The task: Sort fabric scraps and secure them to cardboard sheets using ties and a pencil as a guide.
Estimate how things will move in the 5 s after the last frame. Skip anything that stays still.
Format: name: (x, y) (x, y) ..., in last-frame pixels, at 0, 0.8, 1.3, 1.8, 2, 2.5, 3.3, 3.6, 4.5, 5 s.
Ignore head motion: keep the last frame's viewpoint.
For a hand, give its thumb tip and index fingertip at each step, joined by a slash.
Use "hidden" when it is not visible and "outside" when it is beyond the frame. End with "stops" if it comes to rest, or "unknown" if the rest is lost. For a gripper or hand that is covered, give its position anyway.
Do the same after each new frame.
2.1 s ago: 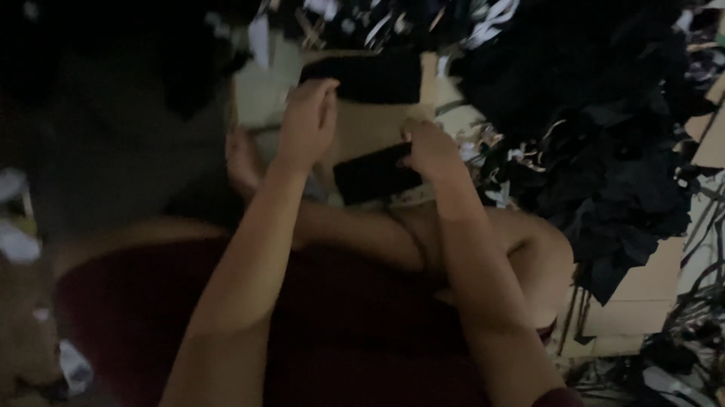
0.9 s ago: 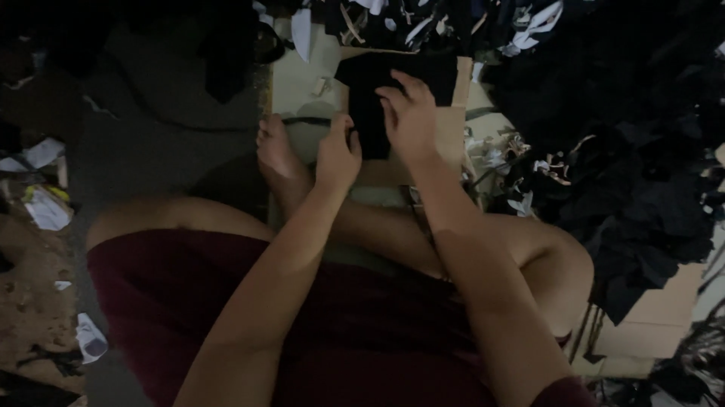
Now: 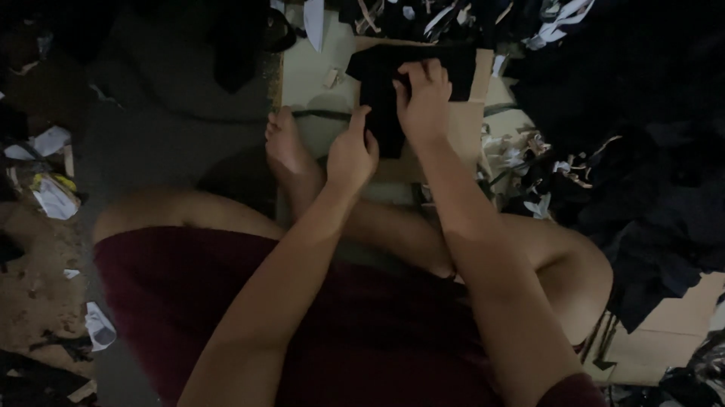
black fabric piece with tapered end: (415, 64) (388, 65) (416, 65) stops
narrow black fabric piece: (384, 113) (389, 108) (389, 108) (391, 103) (383, 100) (375, 101) stops
wide black fabric piece: hidden hidden hidden hidden hidden hidden hidden hidden (604, 130) (496, 118)
left hand: (369, 131)/(368, 106) (378, 129)/(374, 93) (376, 129)/(370, 91) (379, 132)/(378, 94) (368, 123)/(363, 91) (394, 130)/(378, 91) (454, 120)/(460, 71) (556, 136)/(574, 93) (565, 78)/(558, 81) (464, 79)/(441, 61)
right hand: (400, 80)/(402, 71) (425, 57)/(423, 47) (432, 74)/(442, 52) (408, 68)/(411, 69) (400, 60)/(402, 53) (381, 74)/(390, 39) (517, 53)/(536, 25) (581, 117)/(615, 102) (684, 73)/(646, 48) (490, 145)/(509, 120)

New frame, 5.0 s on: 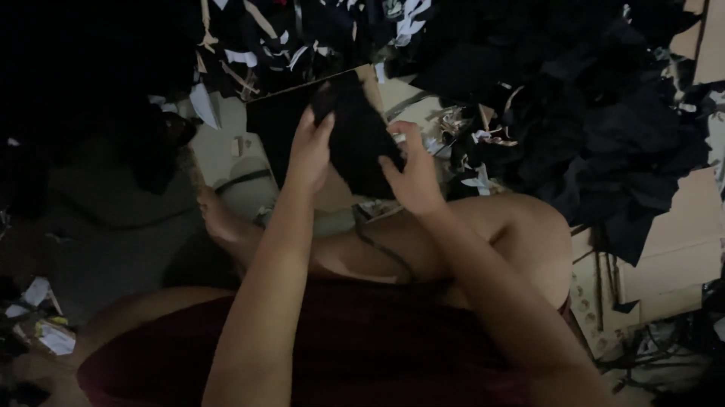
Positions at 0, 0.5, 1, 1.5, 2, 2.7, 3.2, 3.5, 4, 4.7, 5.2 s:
wide black fabric piece: (361, 138) (369, 133) (371, 130) (373, 128) (391, 134) stops
long black fabric strip: hidden hidden hidden hidden hidden hidden (461, 80) (475, 65) (537, 63) (523, 89) (447, 92)
left hand: (332, 112)/(316, 101) (339, 94)/(338, 89) (348, 98)/(339, 98) (377, 122)/(367, 86) (366, 124)/(359, 90) (389, 119)/(378, 82) (442, 78)/(445, 77) (462, 47)/(469, 45) (496, 24)/(509, 10) (442, 98)/(422, 114) (367, 113)/(366, 113)
right hand: (388, 155)/(391, 128) (397, 147)/(385, 136) (392, 153)/(383, 138) (400, 165)/(392, 154) (366, 178)/(368, 136) (422, 138)/(436, 84) (464, 91)/(478, 57) (497, 71)/(494, 46) (601, 55)/(592, 36) (649, 45)/(632, 53) (550, 46)/(545, 61)

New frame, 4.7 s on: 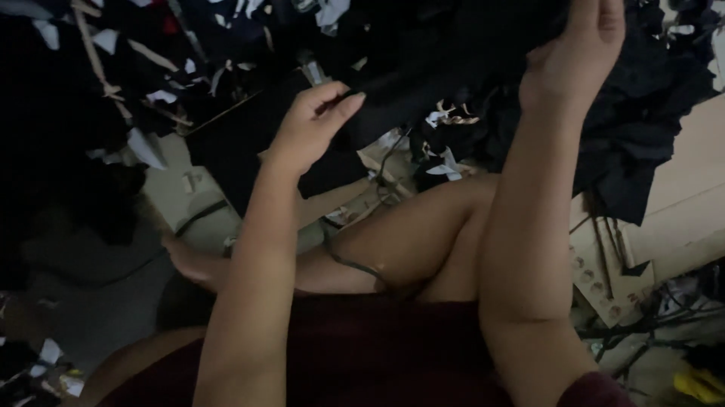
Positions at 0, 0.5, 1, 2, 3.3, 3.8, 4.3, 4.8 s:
long black fabric strip: (447, 66) (365, 86) (277, 163) (287, 168) (290, 187) (300, 210) (303, 203) (306, 207)
left hand: (358, 96)/(343, 117) (282, 129)/(289, 125) (215, 198)/(207, 185) (245, 192)/(229, 171) (222, 151)/(261, 157) (267, 218)/(256, 207) (260, 219)/(254, 211) (256, 222)/(254, 217)
right hand: outside (469, 6)/(467, 26) (330, 122)/(311, 118) (336, 107)/(346, 114) (314, 195)/(304, 175) (312, 199)/(314, 176) (337, 177)/(325, 159) (352, 162)/(348, 171)

